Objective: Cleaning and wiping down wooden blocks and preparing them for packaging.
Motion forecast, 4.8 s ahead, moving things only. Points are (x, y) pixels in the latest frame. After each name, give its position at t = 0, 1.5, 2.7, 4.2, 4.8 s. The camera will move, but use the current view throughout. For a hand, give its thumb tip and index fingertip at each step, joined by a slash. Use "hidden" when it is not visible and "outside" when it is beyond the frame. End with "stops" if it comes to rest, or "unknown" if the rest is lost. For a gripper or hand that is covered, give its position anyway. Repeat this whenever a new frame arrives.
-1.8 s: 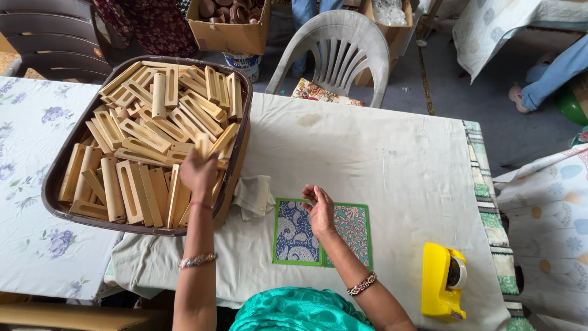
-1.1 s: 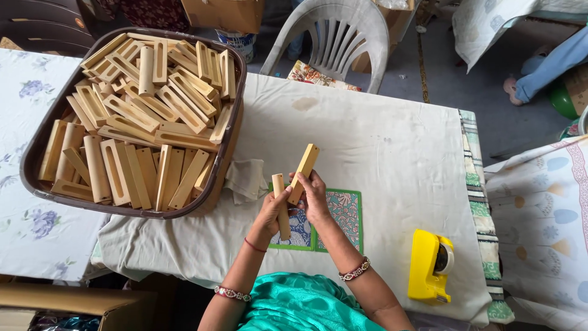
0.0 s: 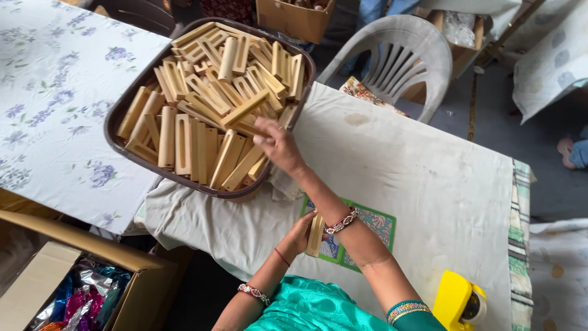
slotted wooden block: (315, 234) (345, 206) stops
slotted wooden block: hidden (355, 217) (355, 217) (350, 232) (348, 231)
white wiping cloth: (285, 186) (285, 186) (366, 214) (354, 217) (351, 210)
left hand: (316, 210)/(325, 216) (321, 230)/(320, 225) (358, 221)/(357, 212) (346, 255)/(345, 248) (344, 252)/(342, 245)
right hand: (256, 136)/(255, 121) (325, 197)/(332, 184) (355, 236)/(359, 222) (352, 226)/(348, 215) (353, 220)/(346, 211)

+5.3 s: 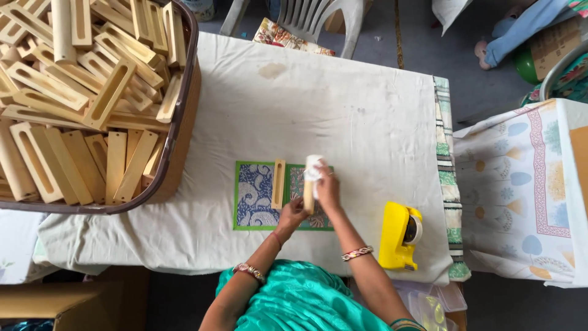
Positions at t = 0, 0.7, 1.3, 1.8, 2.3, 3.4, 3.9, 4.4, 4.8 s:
slotted wooden block: (278, 184) (281, 183) (279, 187) (277, 184) (278, 182) (281, 183) (280, 183) (271, 177) (269, 175)
slotted wooden block: (310, 189) (314, 178) (314, 178) (314, 178) (314, 178) (314, 178) (314, 178) (314, 178) (319, 174)
white wiping cloth: (314, 169) (277, 190) (283, 167) (275, 193) (275, 194) (277, 186) (280, 192) (313, 198) (338, 190)
left hand: (309, 209)/(307, 198) (277, 204)/(281, 199) (273, 201)/(279, 201) (271, 200)/(277, 202) (277, 206)/(266, 187) (272, 199)/(274, 192) (270, 200)/(271, 192) (263, 194)/(247, 181) (317, 197)/(314, 174)
right hand: (322, 180)/(314, 166) (289, 202)/(273, 192) (289, 175)/(280, 165) (288, 202)/(272, 194) (288, 206)/(272, 197) (288, 196)/(272, 185) (289, 198)/(276, 188) (317, 195)/(312, 185) (342, 187)/(343, 175)

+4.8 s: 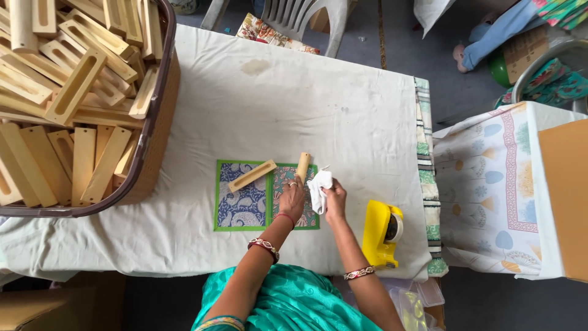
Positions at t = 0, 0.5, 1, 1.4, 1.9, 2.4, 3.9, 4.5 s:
slotted wooden block: (300, 174) (282, 192) (285, 187) (281, 192) (281, 192) (285, 184) (293, 184) (266, 192)
white wiping cloth: (319, 189) (289, 185) (282, 195) (287, 200) (289, 178) (277, 197) (310, 173) (267, 205)
left hand: (299, 197)/(295, 174) (273, 202)/(277, 199) (275, 203)/(279, 197) (270, 196)/(276, 193) (274, 207)/(270, 190) (259, 192)/(268, 189) (279, 206)/(284, 194) (259, 185)/(272, 186)
right hand: (323, 187)/(324, 175) (294, 192)/(286, 180) (287, 198)/(281, 193) (295, 204)/(286, 193) (293, 189)/(283, 178) (285, 210)/(271, 199) (308, 173)/(308, 162) (272, 213)/(267, 197)

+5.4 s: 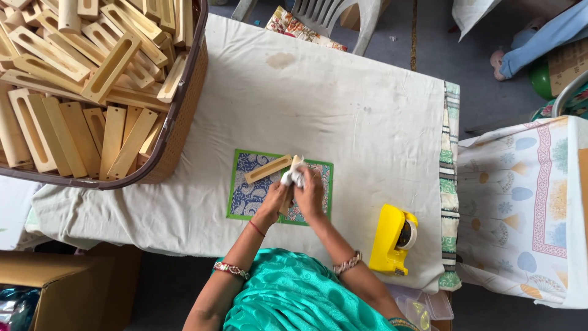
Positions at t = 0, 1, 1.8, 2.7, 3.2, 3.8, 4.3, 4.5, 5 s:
slotted wooden block: (267, 169) (271, 166) (276, 173) (270, 175) (270, 175) (276, 178) (276, 165) (273, 167) (269, 178)
slotted wooden block: (289, 187) (318, 188) stops
white wiping cloth: (294, 173) (346, 185) (280, 184) (269, 155) (270, 164) (280, 159) (272, 202) (301, 185) (274, 171)
left hand: (289, 178)/(297, 180) (267, 180)/(257, 160) (264, 196)/(260, 185) (261, 185)/(270, 189) (261, 188)/(267, 190) (266, 181)/(275, 190) (264, 172)/(276, 170) (271, 181)/(259, 165) (261, 185)/(271, 182)
right hand: (296, 182)/(298, 170) (346, 182)/(351, 177) (279, 192)/(271, 183) (273, 165)/(268, 151) (268, 173)/(270, 156) (274, 166)/(278, 152) (276, 214)/(268, 199) (299, 189)/(296, 178) (276, 176)/(272, 167)

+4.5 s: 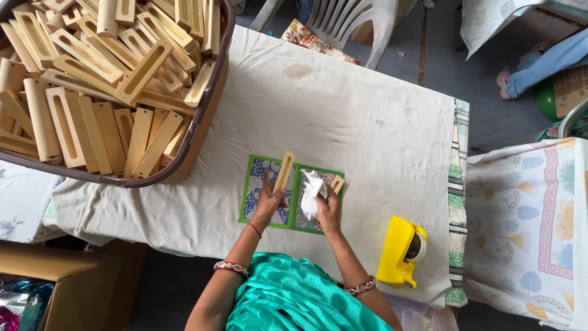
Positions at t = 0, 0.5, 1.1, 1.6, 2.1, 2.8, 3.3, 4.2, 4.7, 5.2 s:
slotted wooden block: (284, 174) (280, 184) (282, 183) (278, 182) (286, 182) (289, 170) (290, 180) (286, 187) (304, 191) (330, 195)
white wiping cloth: (312, 192) (285, 178) (277, 196) (267, 184) (279, 194) (286, 207) (326, 175) (284, 197) (354, 205) (348, 206)
left hand: (283, 188)/(271, 172) (272, 192)/(281, 189) (271, 192)/(280, 189) (268, 190)/(276, 190) (278, 187)/(285, 193) (277, 178)/(288, 178) (289, 191)/(291, 188) (279, 198)/(282, 193) (311, 206)/(300, 194) (329, 207)/(324, 196)
right hand: (310, 197)/(307, 185) (287, 183)/(284, 174) (286, 206)/(278, 193) (281, 195)/(271, 177) (290, 199)/(286, 187) (293, 214)/(285, 201) (329, 164)/(327, 157) (285, 205)/(278, 194) (354, 201)/(352, 197) (344, 205)/(344, 200)

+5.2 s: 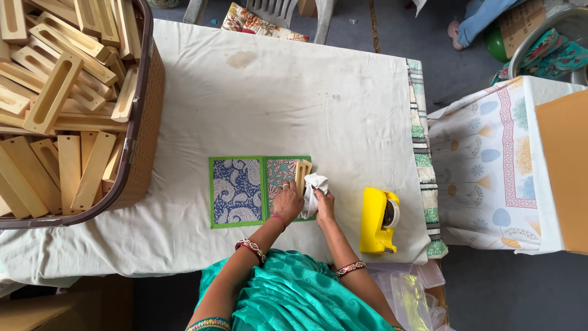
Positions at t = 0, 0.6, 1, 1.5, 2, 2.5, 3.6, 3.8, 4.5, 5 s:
slotted wooden block: (299, 182) (265, 183) (265, 182) (264, 176) (271, 181) (272, 183) (273, 173) (270, 172) (260, 176) (268, 181)
slotted wooden block: (305, 182) (273, 183) (274, 186) (271, 183) (275, 186) (274, 189) (276, 177) (275, 175) (262, 178) (270, 184)
white wiping cloth: (313, 192) (300, 177) (295, 190) (295, 190) (295, 190) (295, 190) (295, 190) (295, 190) (283, 184) (252, 188)
left hand: (300, 195)/(293, 185) (272, 195)/(272, 187) (273, 197)/(274, 187) (266, 185)/(268, 179) (269, 186)/(271, 175) (270, 189)/(270, 177) (237, 183)/(256, 178) (250, 183)/(251, 175) (246, 183)/(248, 186) (259, 198)/(256, 185)
right hand: (315, 189)/(314, 184) (300, 189)/(300, 174) (275, 178)/(270, 171) (266, 180)/(275, 167) (274, 177)/(279, 164) (272, 178)/(276, 165) (284, 162)/(291, 149) (285, 163)/(291, 153) (288, 173)/(299, 154) (274, 201)/(259, 185)

